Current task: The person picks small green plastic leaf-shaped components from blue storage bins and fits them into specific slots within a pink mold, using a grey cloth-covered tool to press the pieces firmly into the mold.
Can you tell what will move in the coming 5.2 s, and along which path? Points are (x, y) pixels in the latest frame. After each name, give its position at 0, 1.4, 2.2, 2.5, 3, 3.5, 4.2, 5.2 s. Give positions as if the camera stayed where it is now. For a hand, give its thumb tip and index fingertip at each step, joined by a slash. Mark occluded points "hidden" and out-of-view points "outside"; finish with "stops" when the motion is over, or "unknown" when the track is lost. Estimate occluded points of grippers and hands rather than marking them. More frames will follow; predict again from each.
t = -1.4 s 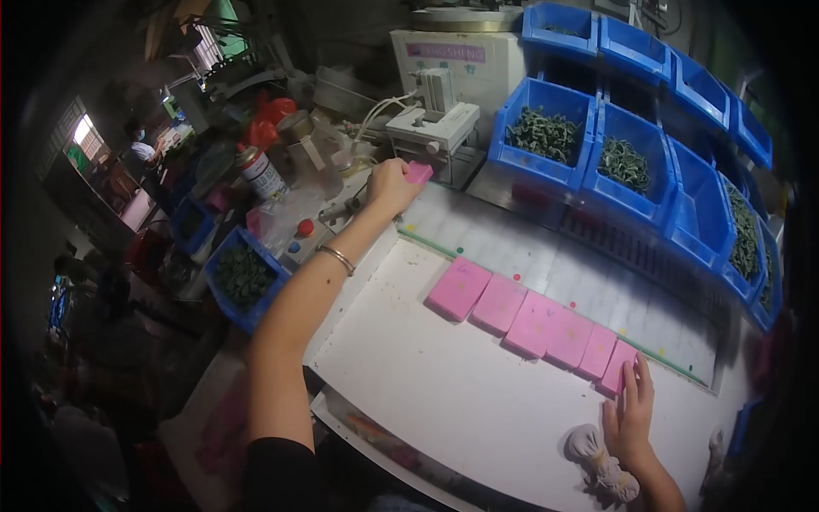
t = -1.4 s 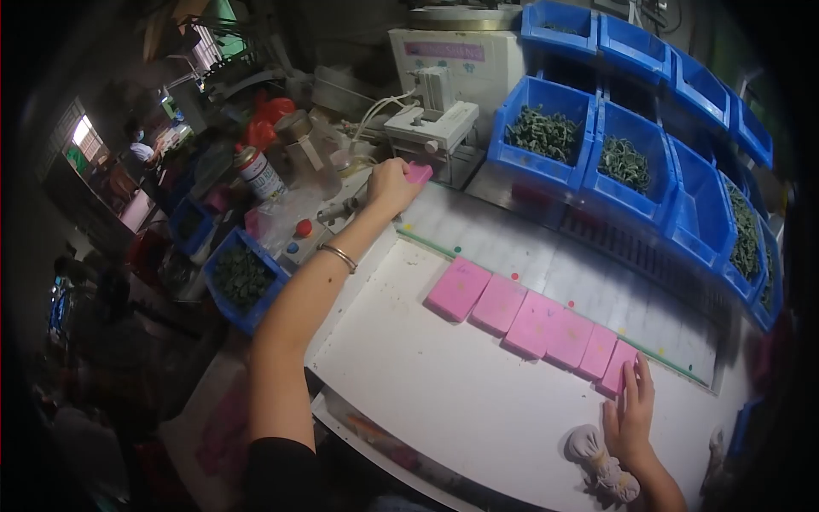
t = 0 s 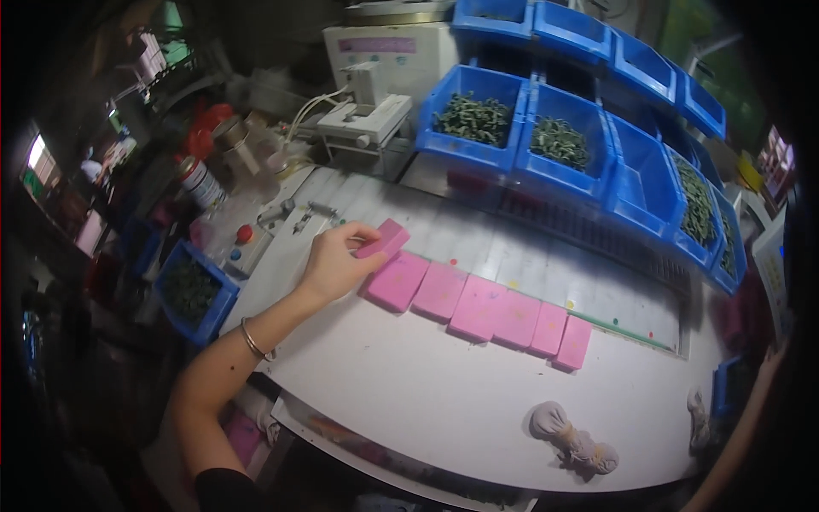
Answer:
pink rubber mold block: (383, 241) (342, 177) hidden hidden hidden hidden hidden hidden
pink rubber mold block: hidden hidden hidden (508, 248) (255, 426) (193, 384) hidden hidden
pink mold with yellow cavity: (573, 343) (573, 343) (573, 343) (573, 343) (573, 343) (573, 343) (502, 403) (499, 447)
left hand: (382, 255)/(376, 237) (475, 195)/(469, 169) (547, 197)/(538, 179) (508, 283)/(481, 229) (273, 449)/(244, 406) (204, 400)/(178, 378) (409, 430)/(417, 390) (499, 411)/(521, 437)

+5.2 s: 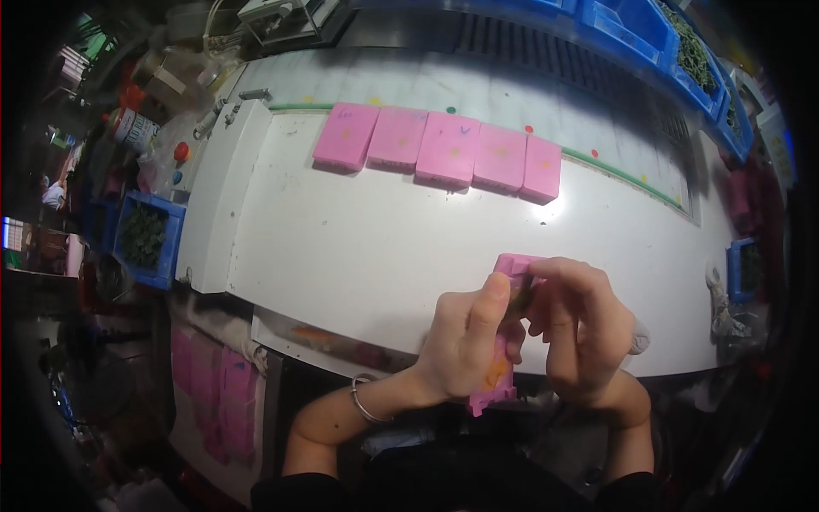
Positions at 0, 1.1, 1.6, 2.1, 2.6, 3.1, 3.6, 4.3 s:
pink mold with yellow cavity: (504, 326) (493, 317) (516, 358) (503, 350) (515, 339) (516, 311) (551, 349) (511, 297)
grey cloth-covered tool: (621, 330) (621, 330) (621, 330) (621, 330) (621, 330) (621, 330) (621, 330) (598, 305)
small green leaf sprig: (520, 293) (566, 316) (518, 298) (522, 316) (557, 276) hidden hidden hidden
left hand: (494, 271)/(531, 311) (476, 236)/(536, 298) (529, 320)/(537, 302) (498, 323)/(521, 297) (533, 309)/(540, 291) (492, 229)/(529, 248) (559, 257)/(566, 246) (498, 227)/(540, 264)
right hand: (552, 288)/(541, 269) (596, 302)/(589, 302) (542, 323)/(557, 300) (543, 348)/(555, 350) (570, 291)/(572, 271) (713, 48)/(706, 35) (594, 297)/(593, 253) (589, 326)/(576, 280)

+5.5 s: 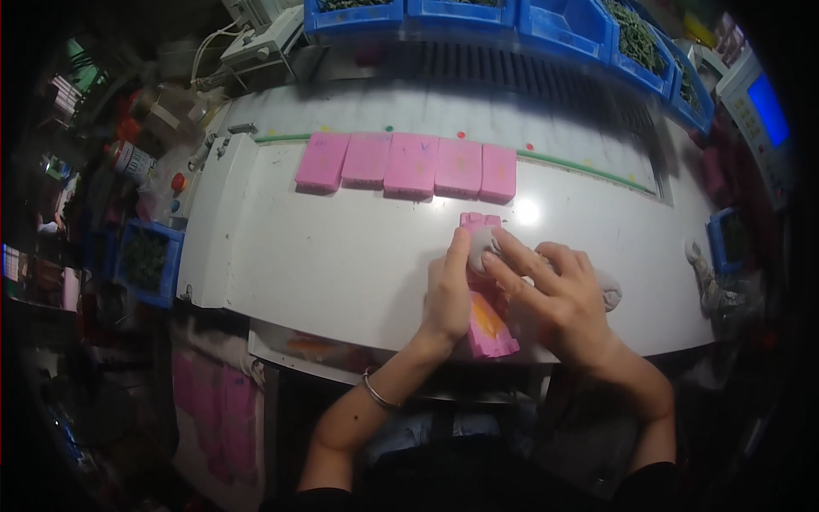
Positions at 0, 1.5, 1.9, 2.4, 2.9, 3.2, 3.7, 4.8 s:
pink mold with yellow cavity: (484, 292) (349, 181) (244, 88) (262, 84) (262, 79) hidden hidden hidden
pink mold with blue cavity: (498, 173) (498, 173) (498, 173) (505, 181) (496, 208) (468, 258) (480, 292) (490, 332)
grey cloth-covered tool: (537, 268) (556, 277) stops
small green leaf sprig: hidden hidden hidden hidden hidden (463, 226) (488, 268) (487, 286)
left hand: (457, 232)/(503, 259) (381, 175)/(419, 183) (268, 96)/(264, 96) (278, 94)/(263, 94) (493, 208)/(514, 238) (435, 208)/(492, 231) (464, 235)/(502, 282) (499, 301)/(507, 282)
right hand: (528, 292)/(496, 255) (524, 253)/(518, 198) (514, 222)/(498, 155) (519, 214)/(512, 151) (486, 268)/(503, 186) (477, 349)/(484, 323) (513, 248)/(504, 242) (522, 294)/(520, 273)

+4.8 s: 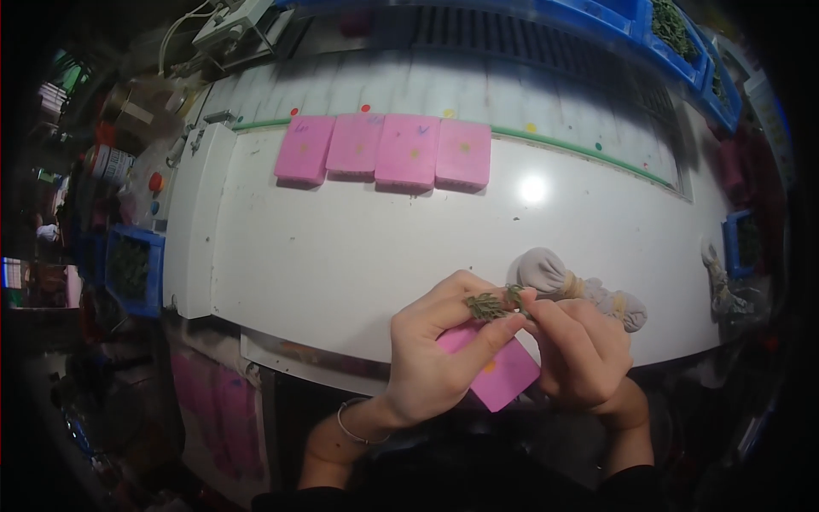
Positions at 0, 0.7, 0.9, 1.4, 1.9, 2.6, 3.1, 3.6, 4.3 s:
pink mold with blue cavity: (496, 365) (490, 346) (505, 347) (503, 316) (536, 335) (485, 302) (484, 287) (485, 299) (488, 295)
grey cloth-covered tool: (580, 291) (580, 291) (580, 291) (580, 291) (580, 291) (555, 282) (557, 280) (553, 269) (570, 304)
small green leaf sprig: (495, 305) (514, 304) (534, 281) hidden hidden hidden hidden hidden hidden
left hand: (508, 321)/(518, 299) (501, 309)/(517, 292) (529, 308)/(524, 294) (484, 240)/(507, 254) (496, 253)/(545, 285) (464, 223)/(510, 259) (449, 217)/(499, 232) (449, 223)/(506, 244) (469, 240)/(481, 219)
right hand: (534, 313)/(536, 295) (545, 339)/(547, 322) (557, 290)/(551, 270) outside (562, 295)/(546, 276) (540, 310)/(516, 266) (537, 306)/(512, 274) (541, 295)/(506, 260) (563, 336)/(524, 289)

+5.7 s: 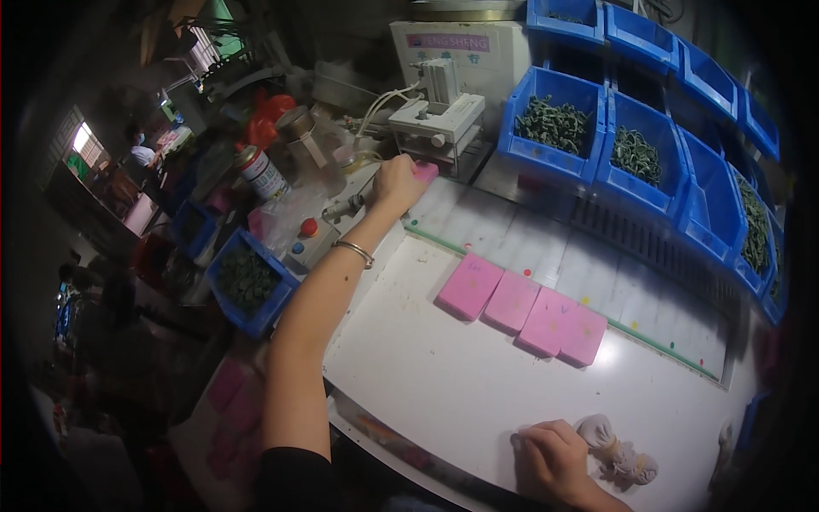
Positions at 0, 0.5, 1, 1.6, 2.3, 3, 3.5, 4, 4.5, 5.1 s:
pink mold with blue cavity: (424, 172) (430, 182) (439, 196) (439, 196) hidden hidden hidden hidden hidden hidden
pink mold with green cavity: (581, 335) (580, 333) (596, 388) (591, 427) (556, 458) (549, 455) (535, 455) (541, 459) (579, 465) (571, 448)
small green leaf sprig: hidden hidden hidden hidden hidden (547, 454) (519, 445) (547, 442) (582, 480) (572, 463)
left hand: (425, 182)/(413, 172) (461, 198)/(449, 180) (597, 387)/(598, 399) (584, 421)/(606, 420) (529, 483)/(549, 438) (538, 454)/(546, 430) (543, 453)/(545, 422) (513, 417)/(575, 418) (566, 486)/(611, 426) (558, 437)/(582, 430)
right hand: (529, 443)/(527, 433) (587, 364)/(606, 305) (566, 432)/(613, 380) (568, 458)/(604, 432) (533, 482)/(549, 468) (559, 478)/(552, 450) (556, 493)/(546, 470) (599, 473)/(582, 488) (598, 419)/(558, 428) (584, 471)/(584, 465)

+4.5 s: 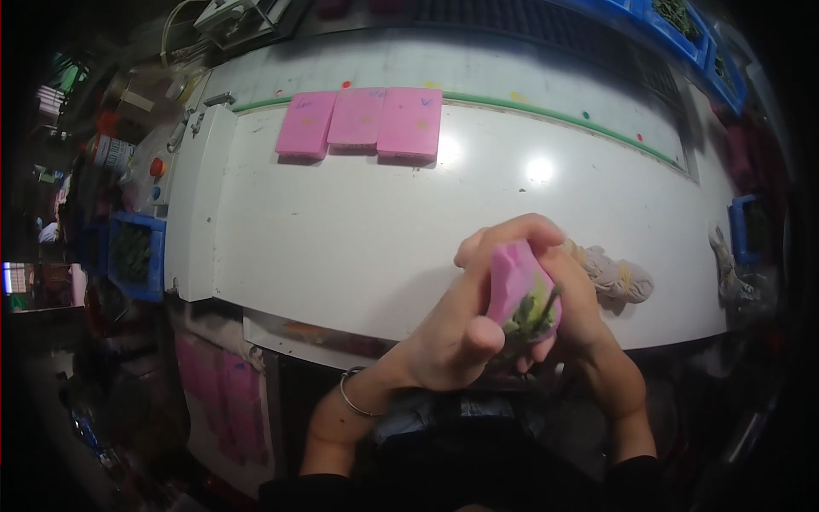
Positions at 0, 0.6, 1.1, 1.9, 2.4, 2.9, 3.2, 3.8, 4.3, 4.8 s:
pink mold with green cavity: (522, 292) (497, 269) (500, 265) (499, 274) (487, 276) (485, 258) (485, 250) (423, 252) (425, 245) (366, 356)
small green leaf sprig: (531, 316) (515, 291) (514, 281) (526, 303) (497, 293) (500, 276) (505, 279) (507, 278) (504, 260) (319, 193)
left hand: (476, 338)/(550, 226) (461, 256)/(509, 241) (474, 252)/(505, 238) (465, 246)/(510, 261) (444, 245)/(490, 257) (462, 238)/(496, 244) (478, 229)/(504, 244) (376, 212)/(428, 214) (386, 216)/(429, 217) (302, 366)/(392, 288)
right hand: (529, 222)/(480, 249) (543, 300)/(537, 290) (520, 318)/(509, 295) (521, 318)/(532, 307) (529, 271)/(535, 243) (501, 284)/(504, 259) (512, 275)/(515, 253) (530, 287)/(532, 283) (496, 282)/(507, 247) (318, 206)/(329, 183)

